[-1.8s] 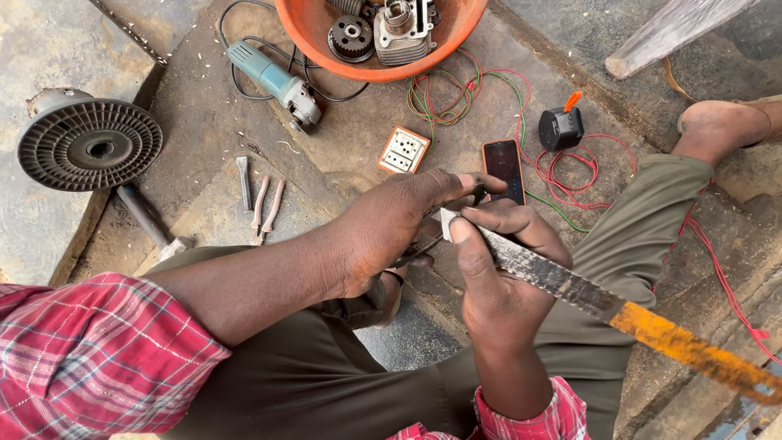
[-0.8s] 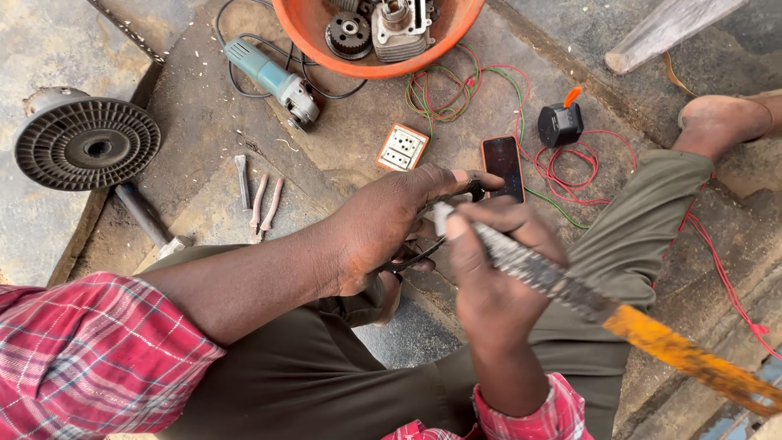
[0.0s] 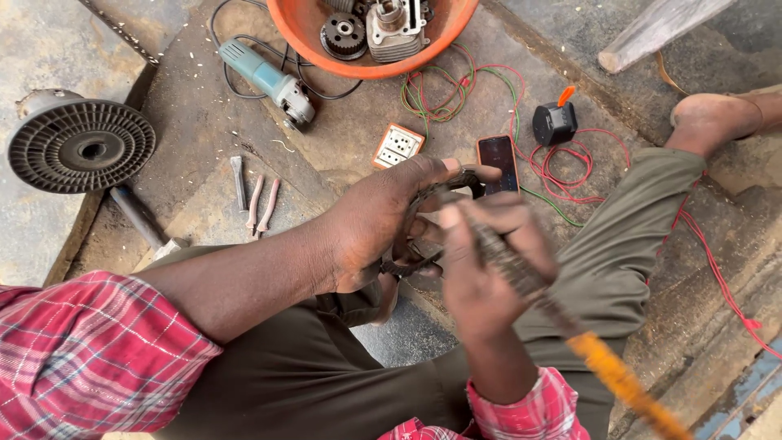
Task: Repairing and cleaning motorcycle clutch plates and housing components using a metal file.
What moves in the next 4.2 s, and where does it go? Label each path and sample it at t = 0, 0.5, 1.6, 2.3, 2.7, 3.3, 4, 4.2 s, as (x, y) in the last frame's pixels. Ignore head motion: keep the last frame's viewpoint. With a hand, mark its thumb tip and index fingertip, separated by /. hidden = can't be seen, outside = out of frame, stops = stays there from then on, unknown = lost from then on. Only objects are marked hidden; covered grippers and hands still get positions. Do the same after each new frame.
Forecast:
flat metal file blade with orange end: (566, 328) (537, 316) (604, 330) (637, 262) (655, 257) (684, 245) (550, 338) (600, 318)
left hand: (448, 165)/(494, 181) (432, 119)/(491, 186) (459, 153)/(507, 194) (440, 134)/(492, 204) (442, 126)/(471, 206) (425, 142)/(493, 168) (436, 139)/(496, 161) (428, 129)/(490, 164)
right hand: (450, 208)/(470, 215) (436, 209)/(454, 215) (484, 220)/(510, 218) (487, 204)/(514, 182) (507, 196)/(532, 177) (547, 176)/(563, 163) (442, 206)/(465, 201) (455, 199)/(472, 195)

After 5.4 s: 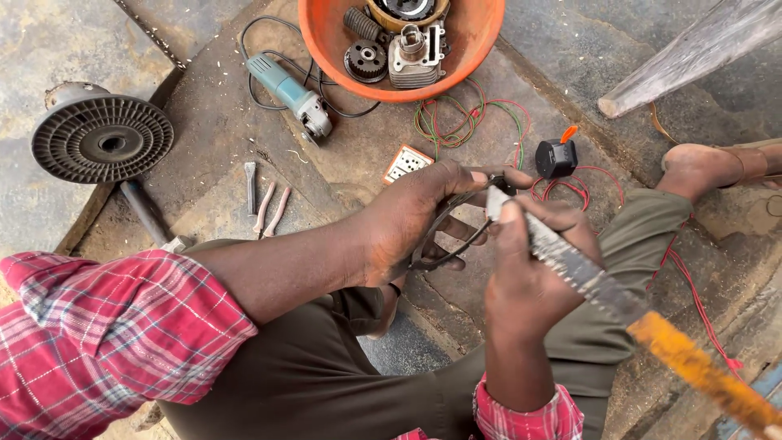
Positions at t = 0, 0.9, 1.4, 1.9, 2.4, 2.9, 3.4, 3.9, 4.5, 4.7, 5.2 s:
dark ring-shaped clutch plate: (458, 224) (452, 222) (443, 222) (438, 219) (442, 216) (446, 218) (442, 222) (441, 218) (453, 229) (449, 227) (436, 223)
flat metal file blade with orange end: (626, 314) (619, 302) (607, 296) (594, 304) (540, 338) (548, 340) (582, 316) (548, 335) (534, 339) (515, 346) (543, 344)
left hand: (474, 177)/(523, 186) (459, 171)/(493, 194) (448, 173)/(465, 192) (445, 171)/(462, 193) (437, 127)/(490, 176) (444, 122)/(502, 181) (471, 166)/(499, 187) (469, 159)/(499, 181) (479, 148)/(519, 196) (476, 148)/(514, 198) (461, 174)/(493, 196)
right hand: (514, 209)/(528, 213) (492, 206)/(503, 208) (490, 203)/(498, 206) (488, 198)/(499, 201) (452, 212)/(470, 206) (441, 221)/(461, 216) (457, 214)/(477, 210) (450, 215)/(466, 218) (465, 223)/(483, 222) (442, 237)/(460, 231) (453, 231)/(469, 229)

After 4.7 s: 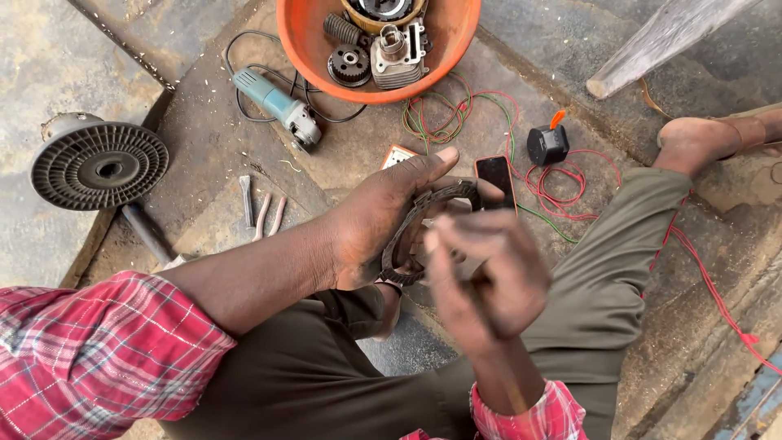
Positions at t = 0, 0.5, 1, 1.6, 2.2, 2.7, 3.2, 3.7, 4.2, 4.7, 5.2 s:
dark ring-shaped clutch plate: (429, 231) (420, 227) (421, 231) (415, 230) (413, 229) (411, 229) (408, 227) (405, 229) (406, 233) (404, 230) (400, 194)
flat metal file blade with orange end: (495, 348) (525, 345) (566, 317) (547, 328) (539, 331) (539, 319) (511, 340) (517, 337) (524, 335) (545, 318) (614, 284)
left hand: (449, 151)/(493, 198) (440, 177)/(476, 196) (443, 173)/(481, 199) (436, 174)/(474, 195) (427, 177)/(454, 196) (416, 172)/(460, 188) (413, 160)/(457, 191) (409, 152)/(454, 192) (406, 146)/(459, 199) (405, 144)/(447, 195) (392, 135)/(436, 170)
right hand: (419, 241)/(434, 235) (432, 235)/(446, 232) (439, 236)/(446, 216) (440, 227)/(446, 217) (432, 224)/(439, 226) (432, 220)/(439, 212) (423, 228)/(430, 217) (406, 238)/(416, 226) (411, 237)/(422, 222) (445, 211)/(457, 207) (503, 215)/(504, 202)

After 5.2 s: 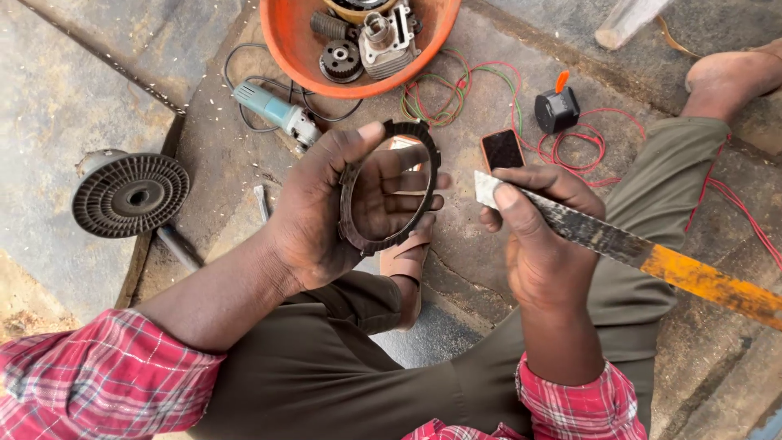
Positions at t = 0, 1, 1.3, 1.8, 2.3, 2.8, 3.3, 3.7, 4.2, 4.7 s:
dark ring-shaped clutch plate: (390, 186) (371, 183) (358, 170) (355, 165) (350, 165) (350, 168) (351, 169) (355, 171) (353, 169) (351, 165)
flat metal file blade with orange end: (638, 253) (616, 282) (588, 304) (544, 331) (513, 343) (509, 342) (526, 334) (526, 331) (527, 337) (531, 318)
left hand: (368, 126)/(427, 155) (305, 140)/(430, 76) (291, 150)/(410, 63) (297, 170)/(407, 51) (319, 183)/(389, 53) (337, 187)/(382, 61) (343, 189)/(386, 72) (352, 190)/(392, 65) (346, 185)/(386, 72) (338, 178)/(377, 74)
right hand: (504, 192)/(505, 178) (481, 232)/(494, 210) (442, 275)/(461, 241) (422, 268)/(429, 238) (401, 274)/(405, 253) (391, 275)/(393, 250) (408, 268)/(406, 245) (409, 265)/(408, 245) (401, 270)/(399, 251) (404, 262)/(401, 244)

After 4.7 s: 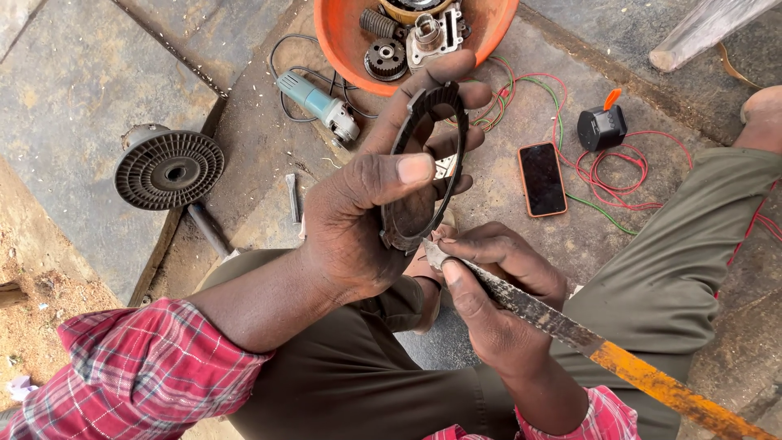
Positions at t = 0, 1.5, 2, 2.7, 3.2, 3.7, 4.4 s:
dark ring-shaped clutch plate: (423, 166) (424, 175) (422, 167) (411, 167) (412, 168) (398, 163) (382, 159)
flat metal file blade with orange end: (586, 343) (586, 353) (584, 359) (545, 372) (548, 367) (548, 361) (542, 369)
left hand: (419, 181)/(455, 73) (419, 181)/(453, 73) (388, 174)/(451, 64) (369, 174)/(441, 54) (371, 182)/(438, 70) (355, 159)/(414, 64) (334, 153)/(374, 49)
right hand: (453, 269)/(452, 250) (452, 268)/(454, 252) (450, 271)/(451, 252) (442, 264)/(444, 251) (449, 252)/(454, 240) stops

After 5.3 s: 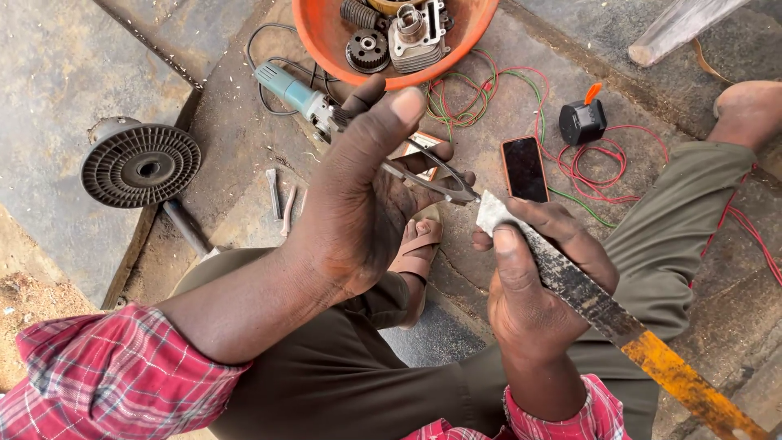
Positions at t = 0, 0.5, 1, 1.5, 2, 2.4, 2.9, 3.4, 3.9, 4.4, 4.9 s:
dark ring-shaped clutch plate: (409, 161) (398, 157) (388, 153) (375, 151) (426, 163) (461, 217) (476, 237) (476, 245) (477, 258) (472, 261) (481, 257)
flat metal file blade with orange end: (621, 330) (602, 311) (602, 335) (598, 292) (636, 339) (691, 323) (582, 362) (614, 368) (697, 332) (582, 365) (536, 323)
left hand: (397, 106)/(402, 75) (409, 107)/(362, 85) (411, 128)/(352, 80) (363, 102)/(346, 79) (349, 40)/(500, 67) (447, 124)/(536, 170) (486, 157)/(545, 210) (510, 179)/(526, 236) (503, 171)/(532, 260) (501, 170)/(523, 247) (507, 169)/(536, 249)
right hand: (503, 230)/(513, 211) (492, 216)/(497, 206) (484, 217)/(486, 207) (484, 214)/(485, 197) (500, 243)/(519, 222) (557, 227)/(564, 207) (483, 243)/(500, 218) (480, 265)/(490, 242) (520, 259)/(525, 242) (487, 250)/(505, 224) (478, 253)/(490, 247)

